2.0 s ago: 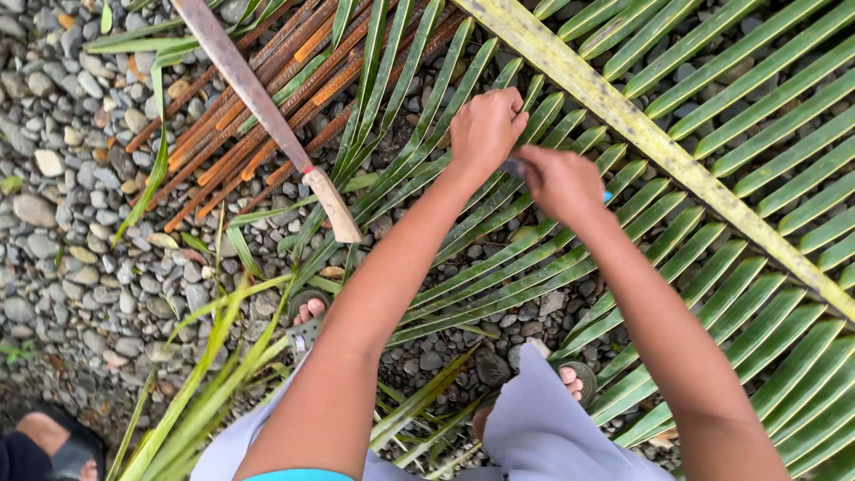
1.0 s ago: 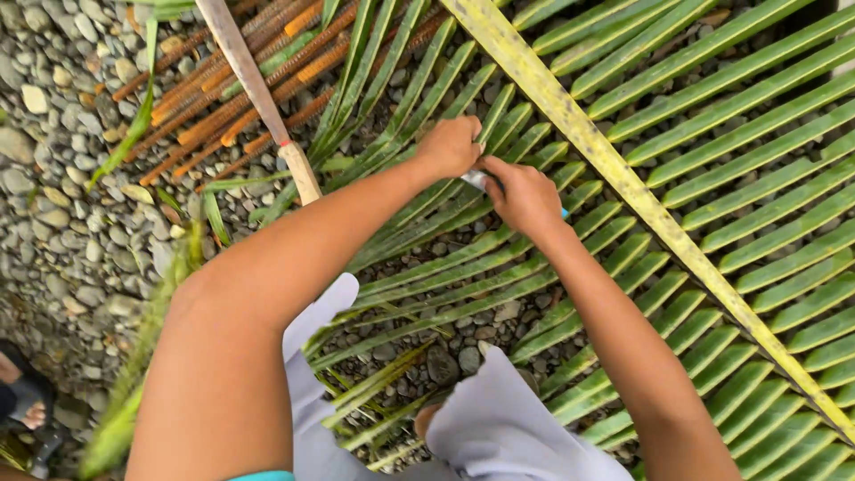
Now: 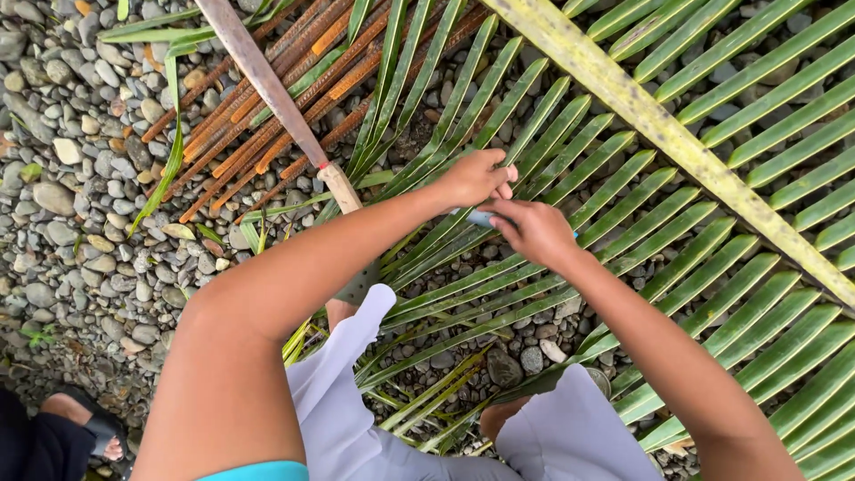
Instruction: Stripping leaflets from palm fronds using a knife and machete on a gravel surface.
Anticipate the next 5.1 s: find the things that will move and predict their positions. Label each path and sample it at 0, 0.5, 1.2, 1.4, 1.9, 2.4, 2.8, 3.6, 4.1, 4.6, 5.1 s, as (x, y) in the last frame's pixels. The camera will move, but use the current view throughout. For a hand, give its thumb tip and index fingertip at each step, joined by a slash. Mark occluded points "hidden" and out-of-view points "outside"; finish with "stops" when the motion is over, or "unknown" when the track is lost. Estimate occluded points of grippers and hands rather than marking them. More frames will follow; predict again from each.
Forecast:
small knife with blue handle: (514, 224) (498, 239) (466, 274) (506, 240) (666, 137) (610, 123) (609, 129) (609, 127) (620, 115) (637, 146) (644, 151)
single green palm leaflet: (468, 207) (462, 216) (459, 217) (468, 210) (477, 183) (471, 170) (469, 170) (465, 178) (460, 168) hidden hidden
left hand: (512, 174)/(515, 179) (506, 177)/(509, 186) (499, 169)/(510, 187) (531, 151)/(531, 148) (563, 94)/(563, 103) (553, 84)/(555, 105) (556, 79)/(553, 107) (552, 81)/(551, 110) (511, 74)/(511, 91) (582, 125)/(569, 104) (585, 115)/(572, 111)
right hand: (492, 223)/(479, 211) (480, 237)/(475, 224) (451, 274)/(447, 275) (489, 242)/(488, 237) (666, 134)/(666, 130) (596, 112)/(606, 124) (615, 127)/(609, 127) (607, 132)/(604, 120) (618, 128)/(625, 131) (632, 149)/(643, 155) (634, 149)/(635, 147)

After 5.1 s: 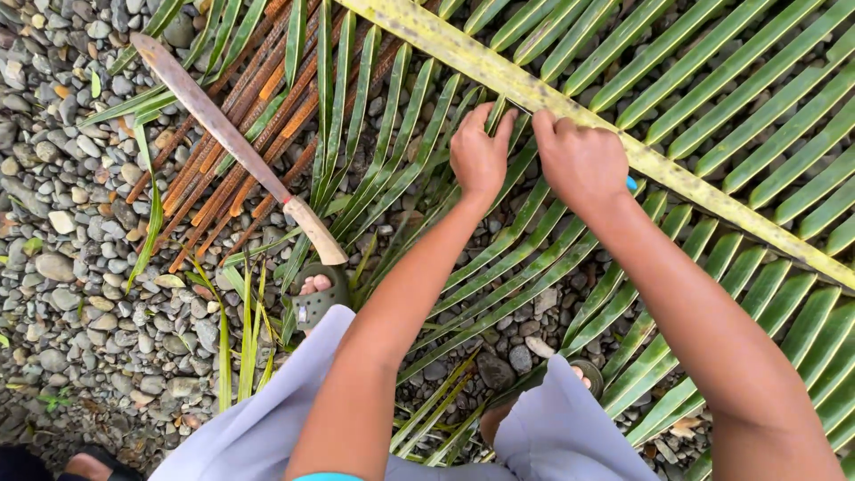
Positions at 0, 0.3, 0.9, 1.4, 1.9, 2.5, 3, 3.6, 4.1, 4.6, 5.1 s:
small knife with blue handle: (564, 138) (568, 142) (561, 137) (558, 135) (562, 143) (562, 141) (563, 137) (560, 143) (562, 145) (579, 144) (595, 157)
bunch of green palm leaflets: (430, 227) (422, 224) (417, 220) (419, 224) (416, 231) (416, 227) (416, 229) (414, 231) (417, 229) (411, 221) (425, 229)
left hand: (511, 114)/(499, 111) (504, 112)/(502, 113) (505, 114)/(509, 118) (504, 114)/(512, 118) (504, 114)/(510, 119) (503, 114)/(510, 121) (506, 117)/(512, 122) (502, 118)/(510, 123) (504, 119)/(511, 122) (501, 123)/(501, 125) (529, 132)/(517, 124)
right hand: (555, 138)/(555, 136) (557, 136)/(556, 135) (551, 135)/(550, 132) (546, 130)/(546, 129) (551, 137)/(550, 134) (548, 135)/(546, 133) (545, 131)/(545, 130) (545, 138)/(544, 135) (547, 140)/(545, 139) (556, 141)/(563, 141) (580, 156)/(584, 157)

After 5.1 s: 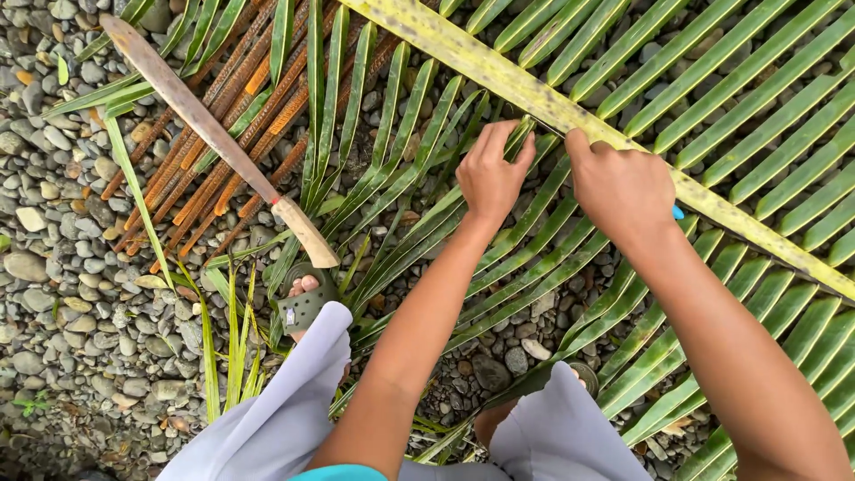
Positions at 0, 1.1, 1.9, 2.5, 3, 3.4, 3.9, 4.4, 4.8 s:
small knife with blue handle: (601, 163) (590, 153) (591, 154) (584, 153) (609, 157) (632, 178) (619, 173) (599, 160) (611, 167)
bunch of green palm leaflets: (421, 234) (439, 239) (446, 244) (442, 242) (440, 242) (447, 246) stops
left hand: (532, 133)/(520, 125) (527, 135)/(530, 131) (534, 139)/(533, 132) (531, 142)/(531, 136) (533, 141)/(529, 134) (562, 153)/(547, 134) (552, 155)/(542, 139) (545, 161)/(544, 139) (548, 153)/(547, 139)
right hand: (585, 161)/(590, 163) (575, 153)/(572, 151) (573, 150)/(572, 149) (570, 150)/(568, 150) (605, 158)/(609, 155) (619, 174)/(619, 172) (611, 172)/(607, 173) (583, 156)/(581, 154) (597, 165)/(594, 159)

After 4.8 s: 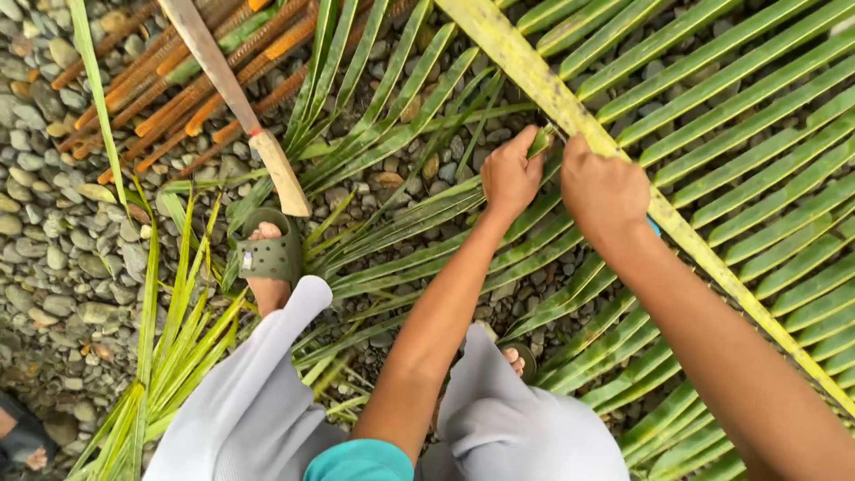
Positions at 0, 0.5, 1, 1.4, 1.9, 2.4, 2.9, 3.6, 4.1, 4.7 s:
small knife with blue handle: (596, 174) (592, 168) (589, 163) (592, 170) (597, 182) outside hidden hidden (661, 6) hidden
machete with wooden handle: (216, 67) (216, 67) (216, 67) (216, 67) (216, 67) (216, 67) (216, 67) (194, 44) (432, 101) (674, 269)
bunch of green palm leaflets: (425, 216) (427, 217) (423, 218) (423, 219) (421, 222) (421, 222) (426, 247) (428, 237) (408, 253) (414, 277)
left hand: (540, 149)/(543, 135) (541, 154)/(545, 139) (542, 148)/(539, 132) (541, 142)/(543, 138) (550, 151)/(544, 146) (548, 171)/(539, 157) (559, 178)/(548, 156) (542, 202)/(549, 159) (536, 206)/(522, 181) (540, 183)/(536, 169)
right hand: (583, 169)/(582, 163) (578, 160)/(577, 160) (572, 154)/(572, 154) (580, 162)/(576, 163) (573, 173)/(585, 177) outside outside (246, 156)/(252, 121) (486, 214)/(499, 205) (729, 358)/(726, 300)

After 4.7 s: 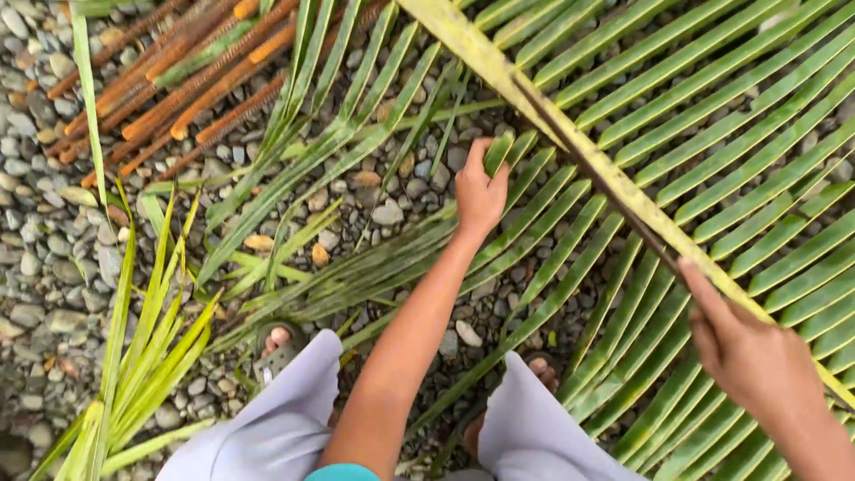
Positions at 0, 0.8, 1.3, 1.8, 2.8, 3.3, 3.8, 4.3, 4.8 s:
machete with wooden handle: (628, 214) (650, 220) (652, 223) (652, 226) (651, 229) (672, 251) (681, 265) stops
bunch of green palm leaflets: (387, 261) (413, 256) (412, 254) (409, 256) (407, 236) (416, 258) stops
left hand: (505, 162)/(501, 149) (531, 148)/(516, 142) (531, 148)/(508, 136) (529, 145)/(524, 144) (514, 147)/(510, 138) (546, 172)/(536, 154) (546, 174)/(535, 157) (547, 166)/(535, 162) (545, 168)/(514, 157)
right hand: (700, 316)/(688, 255) (744, 301)/(705, 260) (752, 306)/(715, 266) (736, 318)/(707, 268) (730, 326)/(703, 277) (748, 348)/(722, 305) (753, 355)/(728, 313) (760, 349)/(729, 310) (771, 352)/(736, 316)

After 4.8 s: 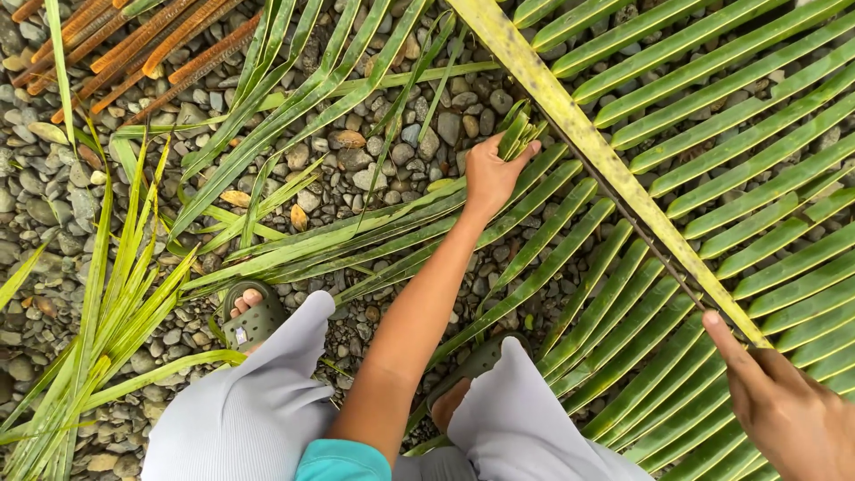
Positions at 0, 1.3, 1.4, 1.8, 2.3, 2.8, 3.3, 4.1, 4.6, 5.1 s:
machete with wooden handle: (668, 261) (645, 236) (649, 242) (657, 245) (663, 258) (653, 251) (642, 249) (665, 279) (663, 288) (610, 232)
bunch of green palm leaflets: (390, 227) (395, 238) (393, 235) (392, 237) (393, 236) (389, 238) (384, 232) (396, 241) (397, 247) (392, 246)
left hand: (536, 144)/(507, 129) (537, 142)/(530, 136) (541, 139)/(512, 122) (538, 139)/(534, 140) (540, 138)/(533, 129) (539, 138)/(511, 120) (529, 171)/(521, 157) (557, 162)/(533, 150) (544, 162)/(521, 193) (540, 173)/(528, 167)
right hand: (745, 359)/(714, 320) (690, 316)/(690, 266) (686, 318)/(693, 272) (706, 316)/(697, 276) (714, 331)/(713, 307) (695, 328)/(697, 279) (680, 317)/(680, 281) (720, 352)/(707, 317) (707, 366)/(704, 323) (638, 307)/(651, 270)

